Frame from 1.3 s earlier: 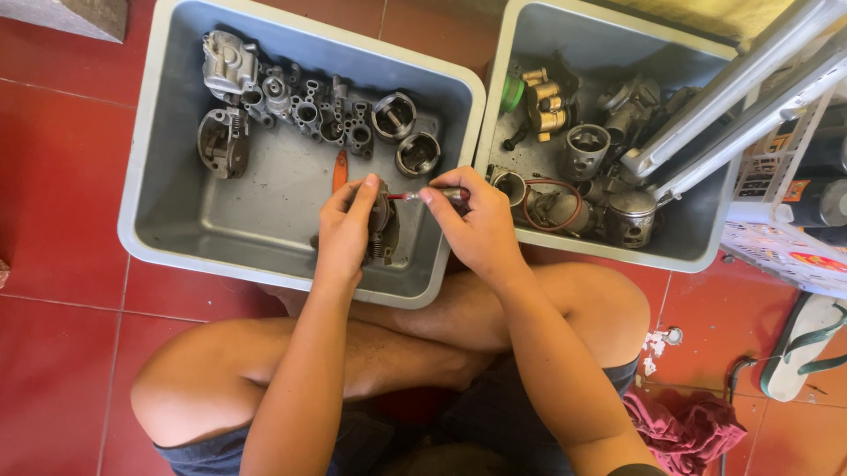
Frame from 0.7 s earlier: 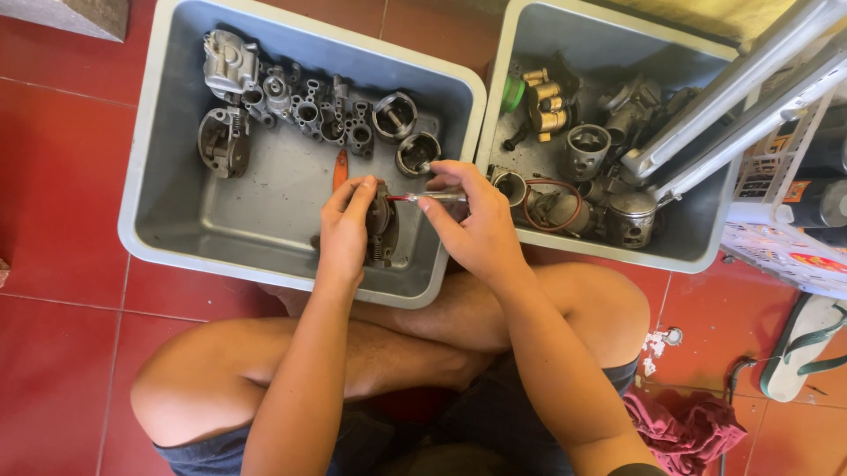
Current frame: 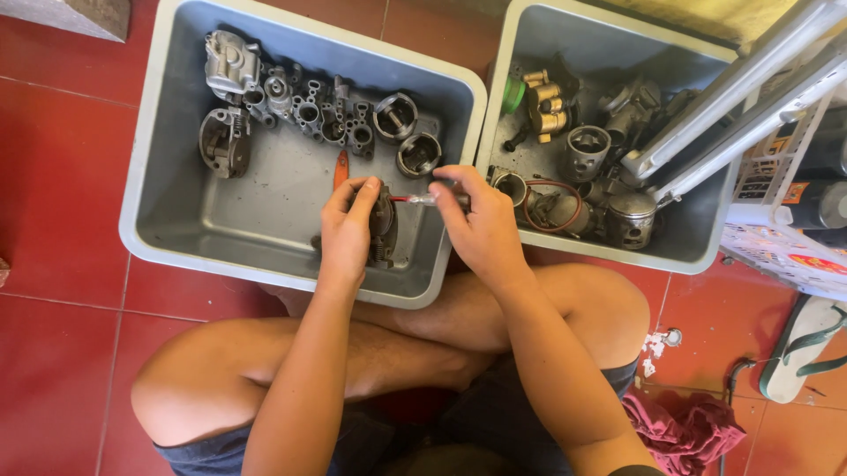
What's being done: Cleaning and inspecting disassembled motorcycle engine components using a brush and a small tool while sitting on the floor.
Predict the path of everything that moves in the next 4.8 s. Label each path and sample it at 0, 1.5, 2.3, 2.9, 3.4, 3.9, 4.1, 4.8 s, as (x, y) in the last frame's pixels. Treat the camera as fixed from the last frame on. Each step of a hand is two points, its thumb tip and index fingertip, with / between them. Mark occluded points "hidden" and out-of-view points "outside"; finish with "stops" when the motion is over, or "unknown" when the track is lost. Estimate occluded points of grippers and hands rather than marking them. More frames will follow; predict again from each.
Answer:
right hand: (434, 188)/(434, 174) (425, 209)/(432, 167) (427, 206)/(428, 168) (423, 205)/(437, 163) (441, 192)/(440, 168) (435, 196)/(433, 168) (428, 206)/(442, 162) (434, 195)/(430, 188)

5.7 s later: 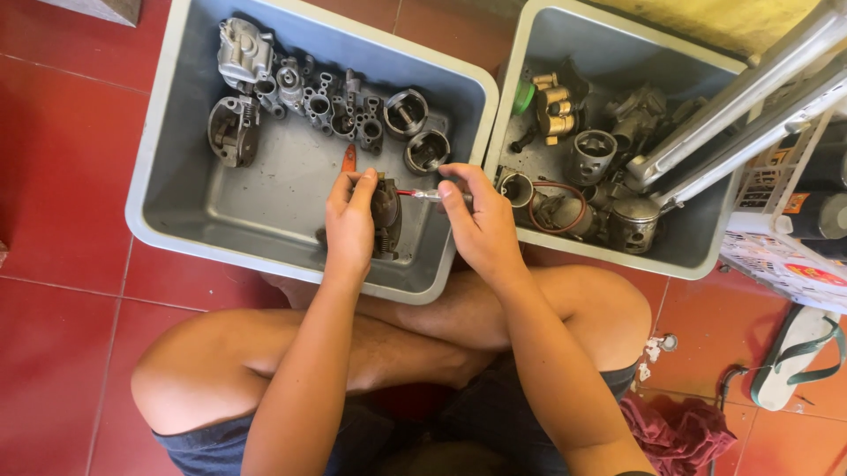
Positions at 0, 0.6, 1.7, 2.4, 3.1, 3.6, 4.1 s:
right hand: (441, 190)/(439, 171) (444, 186)/(437, 171) (441, 184)/(439, 166) (441, 168)/(439, 157) (435, 174)/(435, 159) (433, 169)/(435, 161) (437, 180)/(441, 164)

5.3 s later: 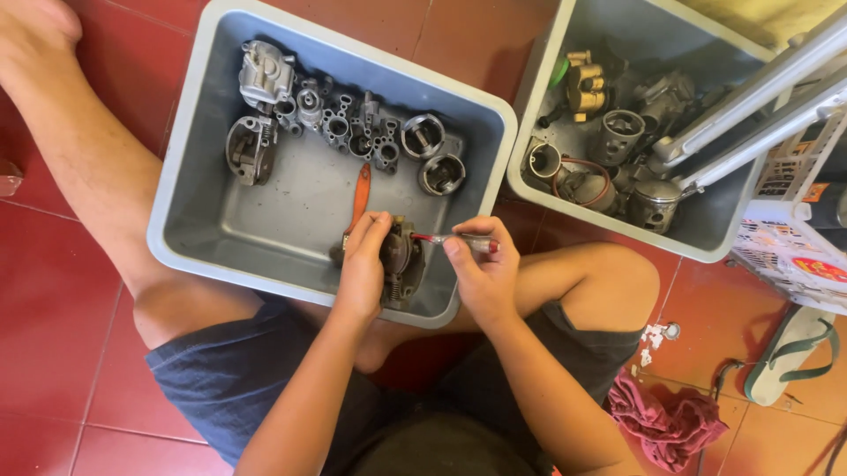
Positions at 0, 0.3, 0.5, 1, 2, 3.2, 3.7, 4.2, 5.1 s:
dark metal engine part with spring: (398, 257) (396, 260) (388, 273) (378, 249) (389, 254) (385, 250) (384, 250) stops
small clear and red screwdriver: (454, 242) (452, 243) (444, 247) (432, 235) (435, 242) (429, 230) (430, 227) (430, 226) (425, 214)
left hand: (388, 215)/(394, 227) (386, 211)/(393, 224) (388, 230)/(387, 236) (382, 213)/(381, 213) (376, 219)/(380, 218) (369, 213)/(373, 214) (372, 211)/(374, 214) (371, 212)/(374, 213) (364, 209)/(367, 211)
right hand: (445, 238)/(454, 233) (434, 248)/(451, 215) (432, 259)/(453, 232) (435, 241)/(445, 220) (422, 244)/(438, 233) (433, 231)/(445, 212) (435, 231)/(448, 213) (447, 231)/(456, 213) (448, 212)/(459, 198)

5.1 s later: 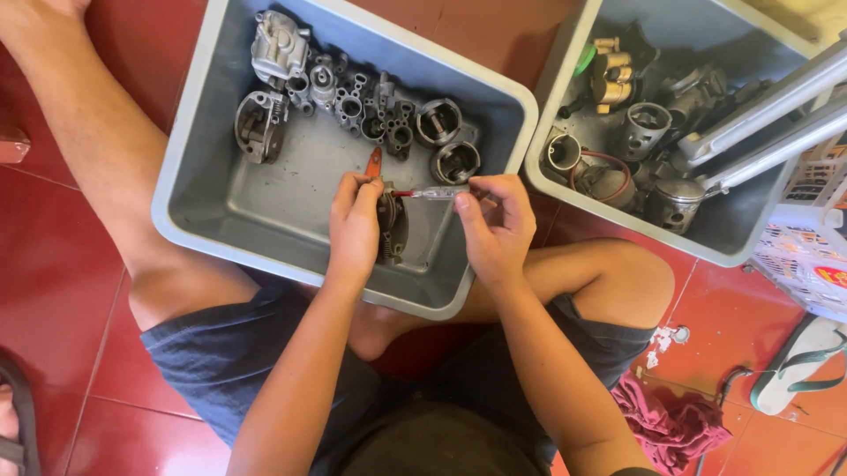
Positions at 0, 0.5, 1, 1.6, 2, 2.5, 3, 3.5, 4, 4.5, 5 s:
dark metal engine part with spring: (390, 223) (391, 225) (390, 222) (392, 227) (394, 226) (392, 225) (364, 227) (314, 218) (341, 217) (331, 222) (410, 239)
small clear and red screwdriver: (437, 193) (438, 196) (439, 197) (441, 203) (444, 202) (444, 202) (486, 194) (456, 220) (430, 244) (406, 265) hidden
orange-handled brush: (373, 165) (373, 165) (373, 165) (373, 165) (373, 165) (373, 165) (373, 165) (373, 165) (373, 165) (384, 182) (451, 259)
left hand: (375, 186)/(378, 189) (383, 184)/(385, 189) (382, 181)/(382, 185) (382, 186)/(385, 187) (386, 186)/(389, 188) (383, 184)/(385, 191) (331, 178)/(370, 194) (261, 180)/(300, 183) (299, 170)/(340, 184) (281, 183)/(316, 176) (409, 186)/(401, 190)
right hand: (461, 192)/(473, 179) (449, 203)/(464, 184) (441, 197)/(460, 184) (443, 205)/(452, 193) (442, 206)/(454, 192) (444, 204)/(455, 192) (519, 177)/(522, 169) (396, 239)/(401, 228) (389, 215)/(403, 196) (368, 213)/(385, 204) (421, 265)/(428, 249)

